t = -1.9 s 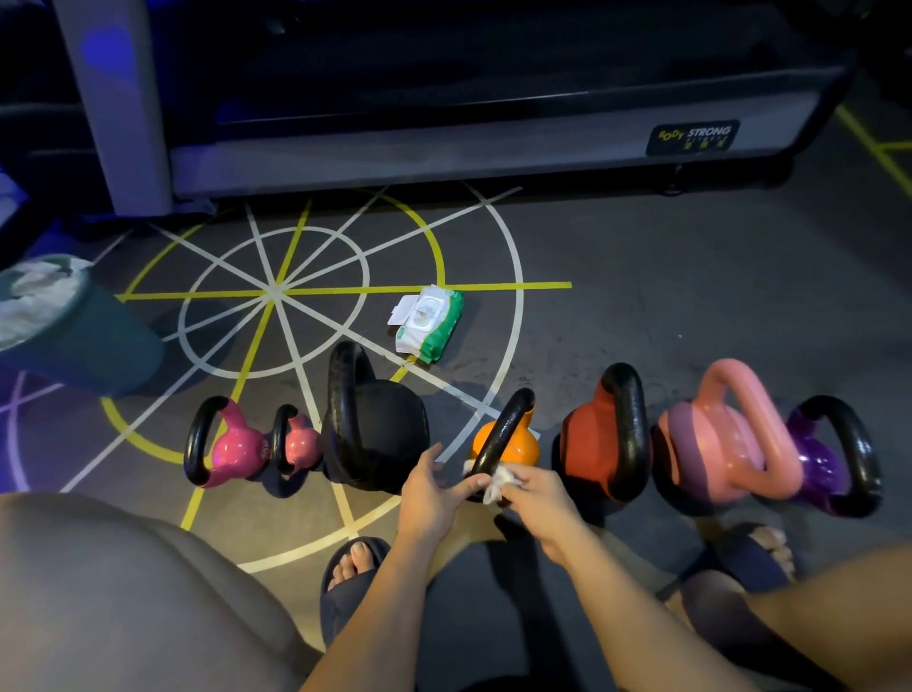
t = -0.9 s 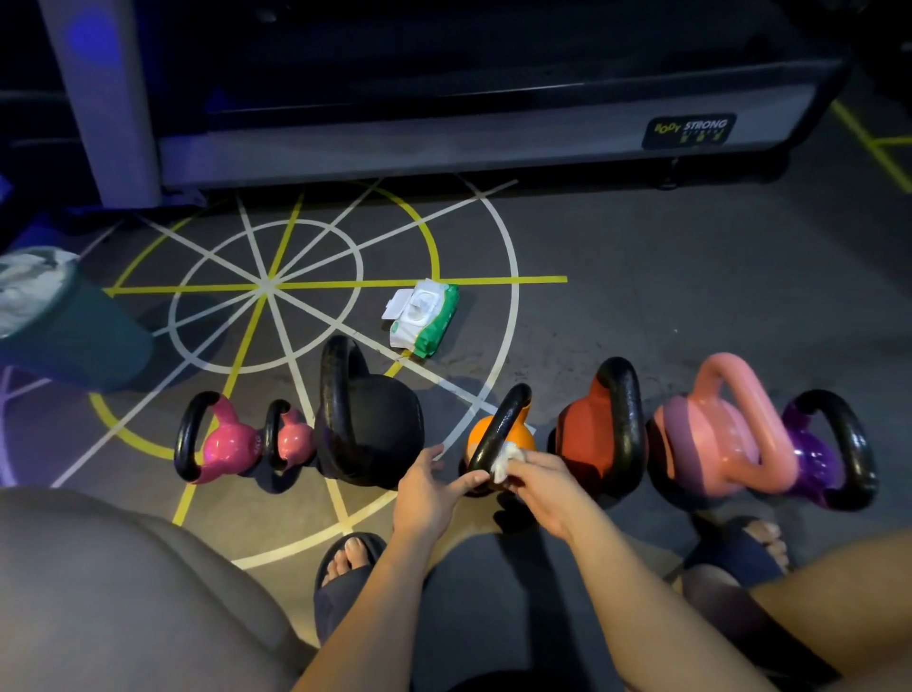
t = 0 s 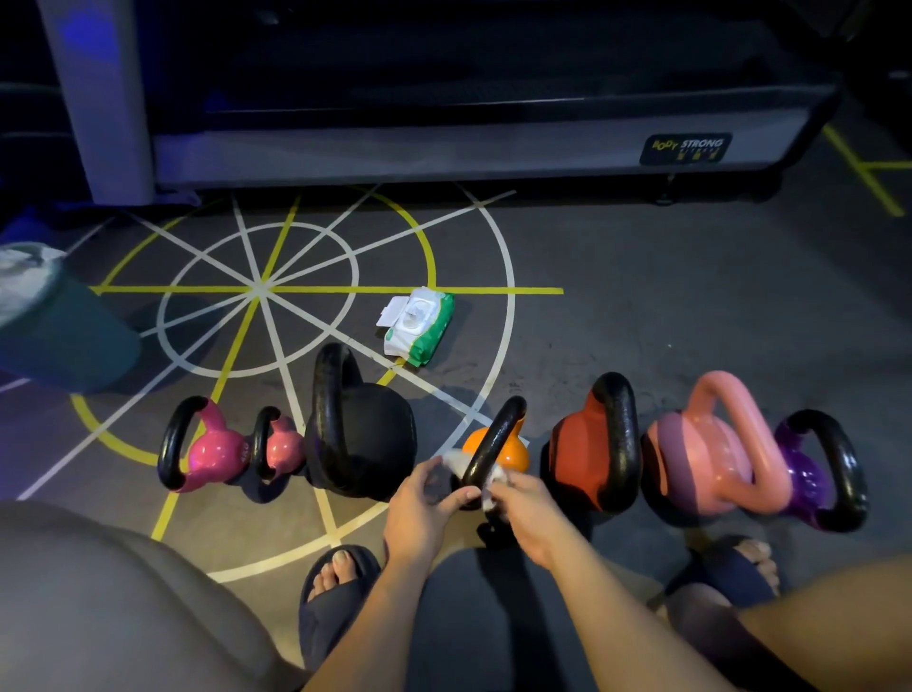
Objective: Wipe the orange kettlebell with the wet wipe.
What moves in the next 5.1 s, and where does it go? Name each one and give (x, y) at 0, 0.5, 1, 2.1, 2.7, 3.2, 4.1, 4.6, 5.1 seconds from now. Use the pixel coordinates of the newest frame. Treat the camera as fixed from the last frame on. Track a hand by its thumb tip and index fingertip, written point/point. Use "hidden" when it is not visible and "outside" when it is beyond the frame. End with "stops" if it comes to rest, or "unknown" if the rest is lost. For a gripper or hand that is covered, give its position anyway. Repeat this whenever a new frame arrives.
white wet wipe: (484, 479) (492, 477) (552, 405) (487, 439) (498, 440) (499, 434) (485, 435) (535, 444) (510, 458)
orange kettlebell with black handle: (494, 449) (500, 447) (514, 458) (471, 474) (475, 475) (474, 470) (480, 472) (498, 478) (486, 476)
left hand: (483, 490)/(443, 457) (493, 454)/(463, 430) (531, 394)/(505, 385) (448, 468)/(456, 450) (464, 462)/(470, 445) (465, 458)/(472, 440) (470, 458)/(479, 427) (463, 477)/(456, 465) (444, 470)/(455, 469)
right hand: (488, 491)/(472, 481) (490, 478)/(485, 477) (550, 410)/(544, 398) (505, 459)/(492, 429) (485, 450)/(480, 438) (487, 442)/(485, 420) (477, 439)/(472, 433) (514, 446)/(515, 443) (506, 459)/(506, 459)

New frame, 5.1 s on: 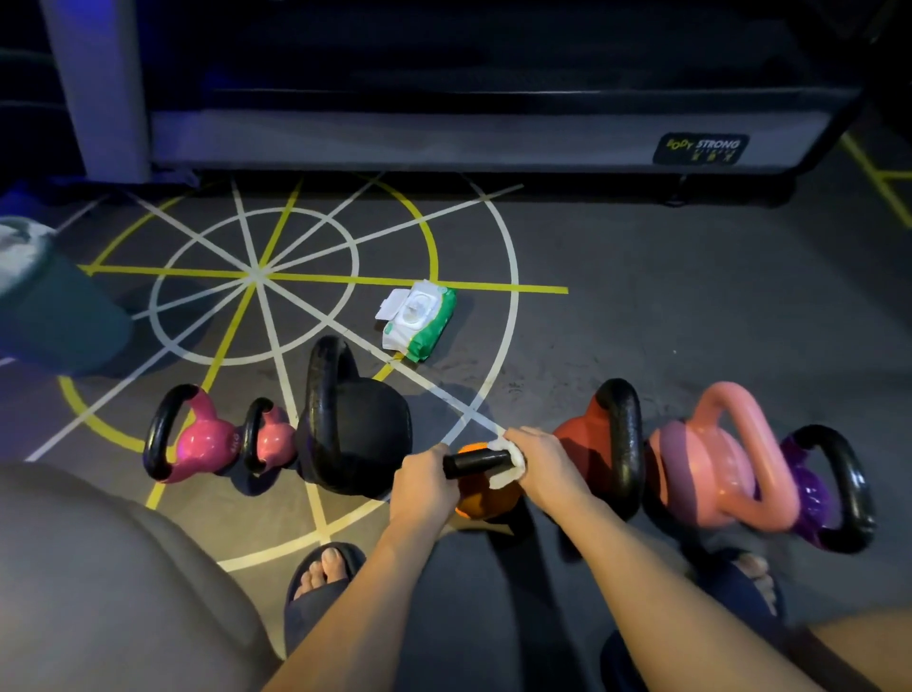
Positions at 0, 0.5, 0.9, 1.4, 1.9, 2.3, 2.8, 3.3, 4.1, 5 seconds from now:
white wet wipe: (509, 462) (514, 455) (465, 460) (437, 466) (436, 464) (460, 458) (450, 466) (429, 466) (431, 463) (444, 466)
orange kettlebell with black handle: (483, 481) (466, 479) (454, 487) (446, 493) (444, 492) (446, 488) (443, 494) (437, 500) (445, 498) (470, 485)
left hand: (440, 472)/(452, 472) (434, 479)/(428, 455) (418, 480)/(415, 436) (412, 474)/(413, 430) (407, 479)/(417, 458) (401, 478)/(412, 452) (407, 482)/(413, 452) (394, 493)/(400, 448) (388, 494)/(391, 446) (446, 466)/(437, 470)
right hand: (504, 463)/(505, 464) (494, 474)/(485, 455) (448, 475)/(453, 466) (425, 480)/(442, 455) (438, 475)/(445, 463) (452, 484)/(465, 476) (433, 482)/(436, 446) (423, 473)/(433, 454) (430, 501)/(430, 435) (500, 485)/(509, 427)

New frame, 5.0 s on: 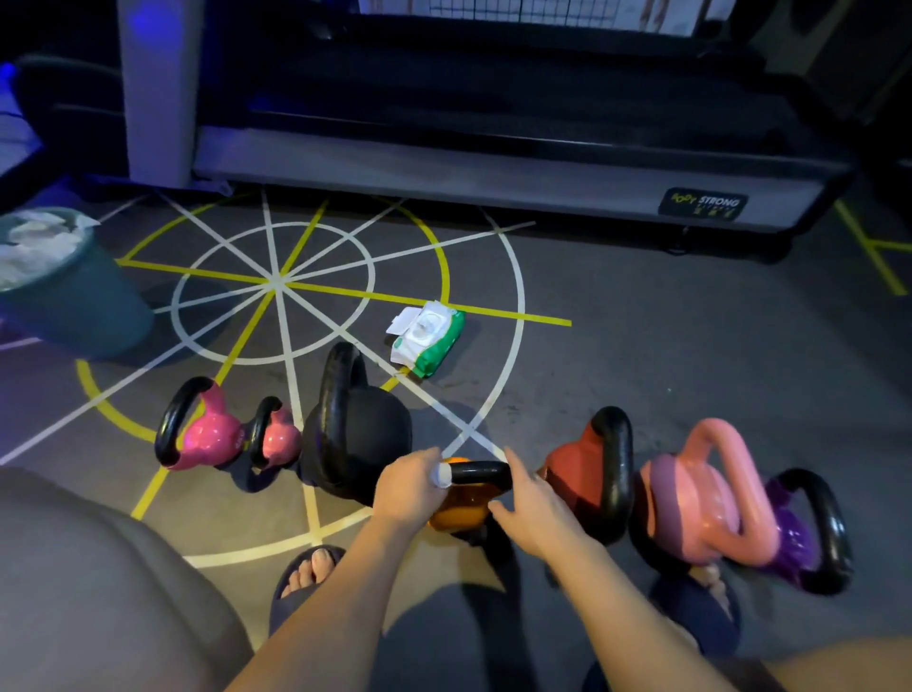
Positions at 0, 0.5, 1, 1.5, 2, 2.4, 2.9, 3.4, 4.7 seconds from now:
white wet wipe: (442, 475) (453, 474) (468, 476) (464, 486) (422, 491) (462, 472) (440, 473) (469, 473) (497, 443)
orange kettlebell with black handle: (466, 495) (460, 495) (477, 495) (477, 499) (468, 484) (494, 481) (476, 482) (480, 492) (480, 496)
left hand: (444, 476)/(435, 478) (469, 476)/(440, 484) (479, 481)/(460, 481) (462, 493)/(457, 481) (434, 482)/(432, 471) (469, 471)/(461, 461) (447, 466)/(440, 469) (477, 469)/(458, 472) (480, 502)/(464, 446)
right hand: (494, 497)/(507, 443) (494, 484)/(486, 445) (501, 461)/(485, 456) (515, 481)/(498, 472) (509, 459)/(497, 447) (538, 464)/(523, 451) (507, 449)/(500, 440) (509, 465)/(497, 447) (522, 450)/(497, 456)

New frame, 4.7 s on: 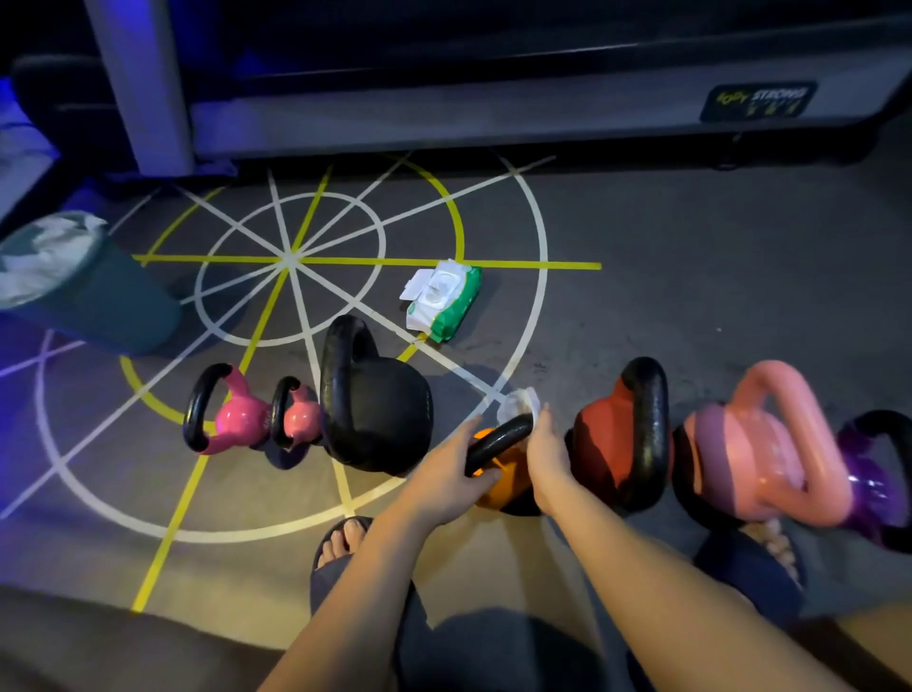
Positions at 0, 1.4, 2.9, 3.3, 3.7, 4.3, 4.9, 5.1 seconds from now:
white wet wipe: (517, 407) (488, 338) (572, 42) (656, 70) (743, 134) (753, 198) (750, 153) (691, 99)
orange kettlebell with black handle: (500, 464) (491, 409) stops
left hand: (499, 472)/(479, 413) (486, 385)/(482, 394) (591, 36)/(595, 38) (610, 58)/(617, 73) (683, 52)/(685, 38) (760, 139)/(700, 157) (744, 148)/(733, 151) (682, 95)/(709, 99)
right hand: (545, 412)/(519, 419) (504, 334)/(495, 347) outside/(622, 6) (676, 25)/(660, 41) (748, 100)/(764, 69) (771, 185)/(793, 170) (815, 95)/(849, 97) (713, 138)/(704, 114)

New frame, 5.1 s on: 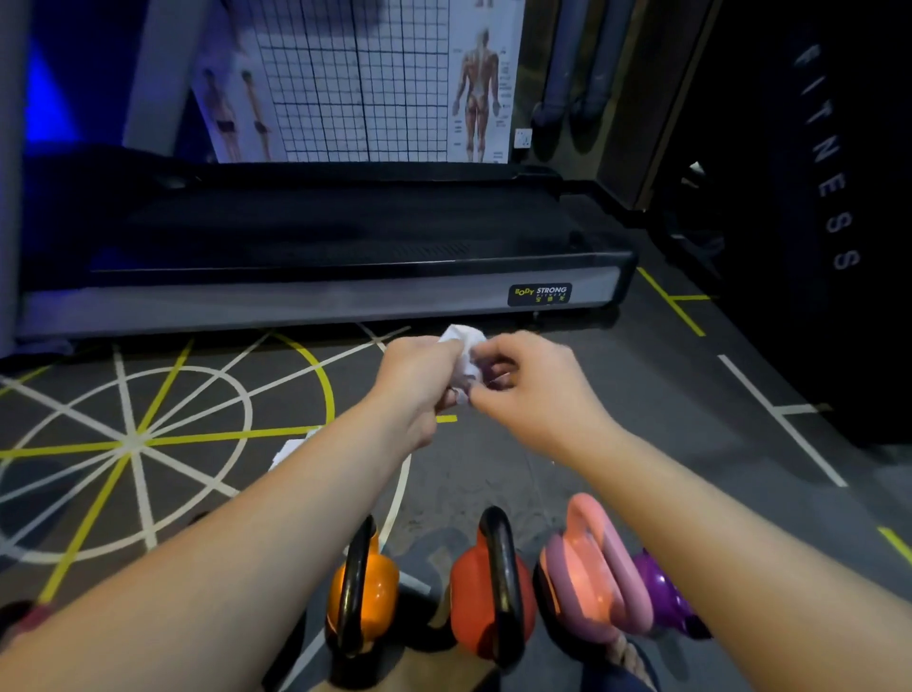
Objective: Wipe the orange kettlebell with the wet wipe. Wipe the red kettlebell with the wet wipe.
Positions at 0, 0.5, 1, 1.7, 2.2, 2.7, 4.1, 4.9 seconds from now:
white wet wipe: (463, 358) (478, 363) (484, 374) (488, 413) (521, 473) (509, 519) (530, 575) (508, 531)
red kettlebell with black handle: (492, 591) (492, 591) (492, 591) (496, 598) (484, 596) (471, 610) (471, 615) (477, 609)
left hand: (460, 352)/(476, 353) (467, 371)/(469, 350) (474, 364)/(493, 366) (509, 514)/(489, 536) (501, 566)/(490, 552) (479, 586)/(471, 570) (488, 588)/(484, 574) (492, 563)/(483, 552)
right hand: (477, 386)/(470, 370) (491, 367)/(480, 348) (495, 350)/(485, 369) (500, 396)/(492, 408) (523, 470)/(522, 481) (519, 532)/(511, 522) (527, 591)/(528, 566) (516, 558)/(509, 526)

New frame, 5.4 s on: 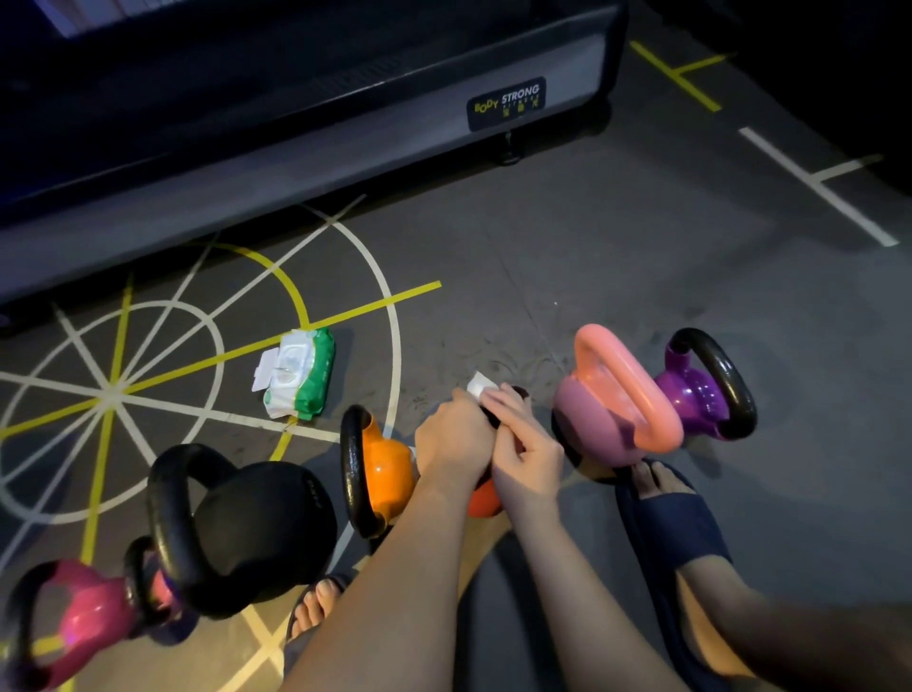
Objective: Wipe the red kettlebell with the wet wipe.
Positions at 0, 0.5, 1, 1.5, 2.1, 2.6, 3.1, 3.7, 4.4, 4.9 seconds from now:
white wet wipe: (482, 387) (453, 424) (543, 375) (470, 400) (443, 432) (483, 394) (527, 375) (508, 409) (497, 404) (499, 403)
red kettlebell with black handle: (487, 468) (468, 485) (473, 484) (470, 490) (466, 487) (465, 489) (466, 488) (466, 502) (466, 502) (477, 488)
left hand: (484, 408)/(471, 406) (472, 484)/(440, 460) (459, 489)/(436, 493) (459, 484)/(440, 482) (458, 488)/(440, 478) (460, 490)/(439, 485) (460, 488)/(438, 483) (496, 393)/(488, 371) (466, 363)/(470, 415) (470, 480)/(459, 437)
right hand: (509, 429)/(484, 398) (484, 451)/(450, 427) (566, 400)/(560, 362) (487, 444)/(472, 402) (471, 462)/(435, 436) (505, 409)/(496, 404) (560, 359)/(565, 371) (515, 366)/(516, 384) (503, 396)/(487, 402) (506, 421)/(483, 406)

